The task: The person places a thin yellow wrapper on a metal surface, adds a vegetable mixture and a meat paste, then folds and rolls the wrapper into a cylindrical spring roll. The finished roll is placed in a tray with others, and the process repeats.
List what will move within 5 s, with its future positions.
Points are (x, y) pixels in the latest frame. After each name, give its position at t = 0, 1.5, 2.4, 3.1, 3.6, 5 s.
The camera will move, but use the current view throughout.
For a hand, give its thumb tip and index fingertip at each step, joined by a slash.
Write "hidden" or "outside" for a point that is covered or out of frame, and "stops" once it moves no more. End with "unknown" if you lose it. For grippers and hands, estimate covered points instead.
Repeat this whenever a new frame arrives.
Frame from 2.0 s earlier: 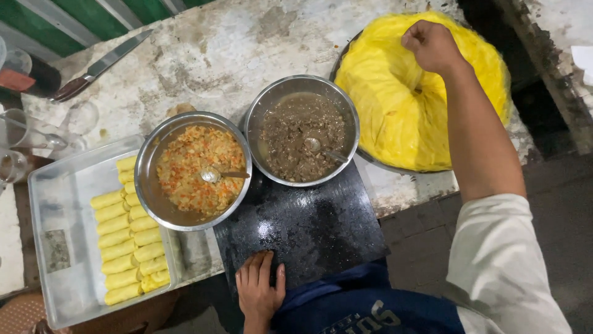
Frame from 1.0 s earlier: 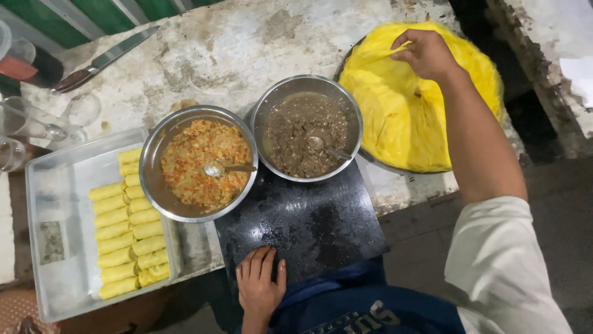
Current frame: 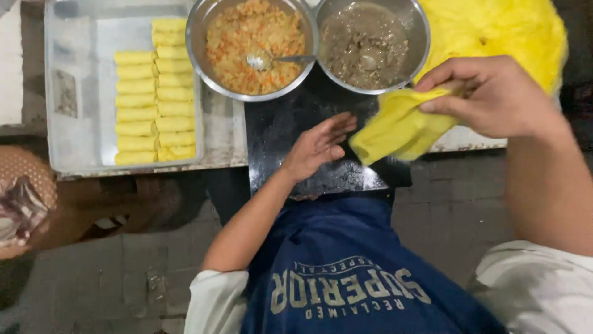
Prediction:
thin yellow wrapper: (400, 125) (316, 143) (316, 141) (311, 137) stops
metal vegetable spoon: (278, 59) (278, 59) (278, 59) (269, 57) (255, 18) (317, 81)
left hand: (343, 154)/(346, 116) (279, 133)/(277, 123) (318, 192)/(320, 170) (278, 156)/(269, 136) (286, 127)/(249, 103) (260, 130)/(239, 109)
right hand: (423, 108)/(420, 91) (319, 120)/(320, 102) (353, 134)/(352, 122) (275, 64)/(286, 65) (280, 17)/(262, 20) (334, 83)/(321, 79)

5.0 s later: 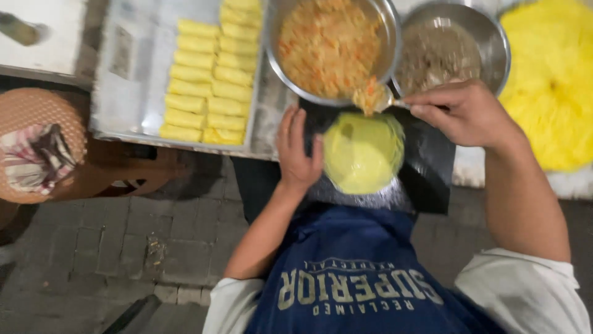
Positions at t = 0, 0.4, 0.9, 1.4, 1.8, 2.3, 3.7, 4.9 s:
metal vegetable spoon: (393, 101) (391, 170) (390, 172) (396, 169) (406, 100) (346, 60) (345, 67) (385, 179)
portion of orange vegetable filling: (369, 96) (374, 167) (375, 168) (373, 169) (363, 178) (364, 179) (362, 177) hidden
left hand: (320, 136)/(306, 112) (363, 184)/(378, 172) (365, 183)/(377, 170) (364, 183)/(370, 174) (365, 182)/(361, 176) (365, 180)/(366, 173) (357, 187)/(360, 169) (372, 183)/(383, 169)
right hand: (414, 109)/(402, 102) (404, 177)/(399, 171) (403, 179)/(397, 174) (414, 177)/(407, 171) (430, 127)/(417, 107) (363, 59)/(363, 63) (369, 90)/(370, 77) (394, 187)/(389, 177)

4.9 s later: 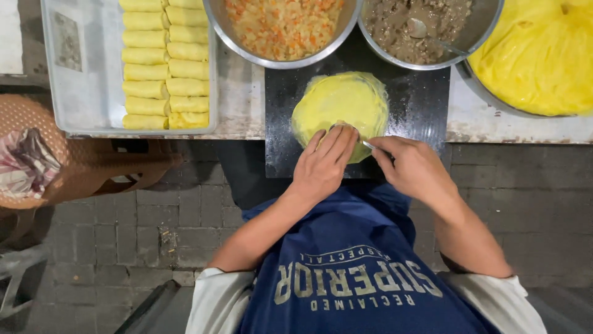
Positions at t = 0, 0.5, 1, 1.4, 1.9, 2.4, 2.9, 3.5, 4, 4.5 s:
metal vegetable spoon: (365, 143) (367, 140) (380, 130) (379, 75) (312, 9) (311, 15) stops
left hand: (346, 149)/(358, 131) (341, 153)/(353, 137) (335, 149)/(338, 146) (326, 152)/(332, 146) (320, 151)/(325, 143) (338, 150)/(341, 145) (330, 159)/(334, 150) (318, 151)/(325, 139) (315, 156)/(322, 140) (307, 159)/(309, 146)
right hand: (375, 150)/(370, 140) (378, 149)/(373, 141) (393, 141)/(387, 135) (395, 91)/(389, 79) (348, 9)/(338, 16) (322, 20)/(328, 2) (338, 153)/(332, 138) (350, 154)/(351, 143) (350, 149)/(350, 142) (367, 151)/(365, 147)

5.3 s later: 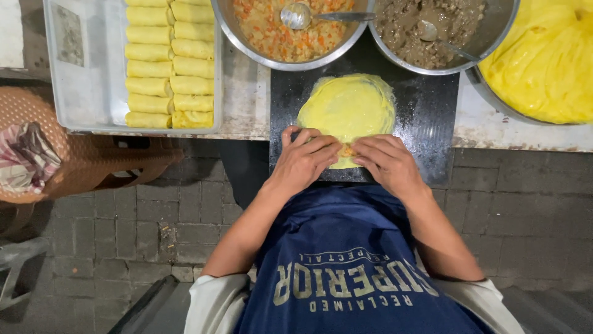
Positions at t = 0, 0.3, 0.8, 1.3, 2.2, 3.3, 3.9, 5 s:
portion of orange vegetable filling: (346, 150) (343, 149) (335, 152) (330, 151) (335, 150) (348, 153) (349, 150) (343, 150)
left hand: (339, 157)/(341, 147) (330, 156)/(332, 150) (324, 155)/(322, 155) (321, 155)/(319, 151) (323, 155)/(323, 149) (353, 160)/(355, 144) (349, 163)/(348, 142) (328, 155)/(330, 144)
right hand: (351, 158)/(350, 149) (358, 156)/(357, 148) outside outside (355, 146)/(354, 135) (354, 154)/(355, 152) (362, 155)/(362, 150) (451, 48)/(451, 39)

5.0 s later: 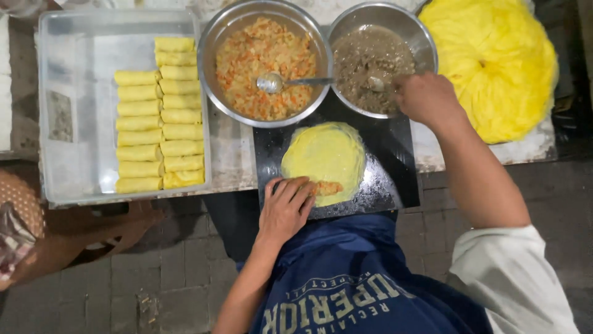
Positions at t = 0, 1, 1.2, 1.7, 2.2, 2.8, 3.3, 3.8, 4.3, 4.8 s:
metal meat spoon: (387, 87) (379, 79) (379, 82) (389, 102) (390, 104) (352, 160) (340, 178) (348, 178) stops
portion of brown meat paste: hidden hidden hidden hidden hidden (336, 162) (325, 179) (331, 179) (321, 185) (331, 179)
left hand: (314, 195)/(314, 185) (316, 195)/(313, 185) (316, 196)/(313, 186) (317, 195)/(314, 186) (316, 196)/(314, 187) (310, 195)/(311, 185) (323, 189)/(325, 181) (325, 187)/(326, 179) (324, 189)/(323, 181) (319, 190)/(332, 194)
right hand: (398, 97)/(396, 91) (389, 87)/(387, 90) (387, 91)/(382, 91) (389, 104)/(386, 103) (395, 107)/(392, 106) (361, 162)/(355, 160) (344, 182)/(340, 180) (359, 182)/(353, 180) (361, 183)/(355, 180) (362, 183)/(359, 180)

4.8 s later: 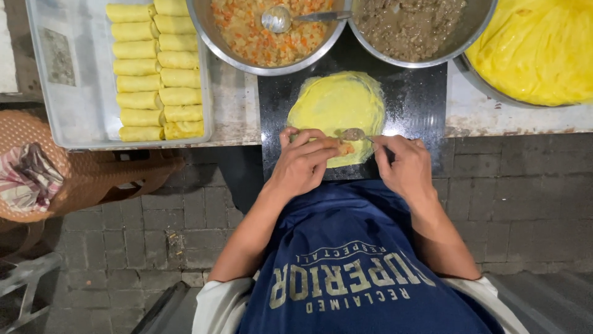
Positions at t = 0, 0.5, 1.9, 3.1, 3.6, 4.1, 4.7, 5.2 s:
metal meat spoon: (367, 137) (361, 142) (373, 139) (436, 17) (427, 32) (428, 37) stops
left hand: (325, 150)/(340, 155) (347, 148)/(348, 143) (341, 153)/(337, 153) (325, 146)/(328, 143) (312, 146)/(328, 140) (311, 147)/(323, 142) (328, 151)/(328, 144) (326, 146)/(333, 140)
right hand: (377, 145)/(374, 141) (370, 148)/(367, 143) (381, 147)/(379, 144) (466, 26)/(459, 17) (446, 34)/(454, 37) (435, 44)/(455, 40) (359, 142)/(348, 130) (355, 145)/(347, 134)

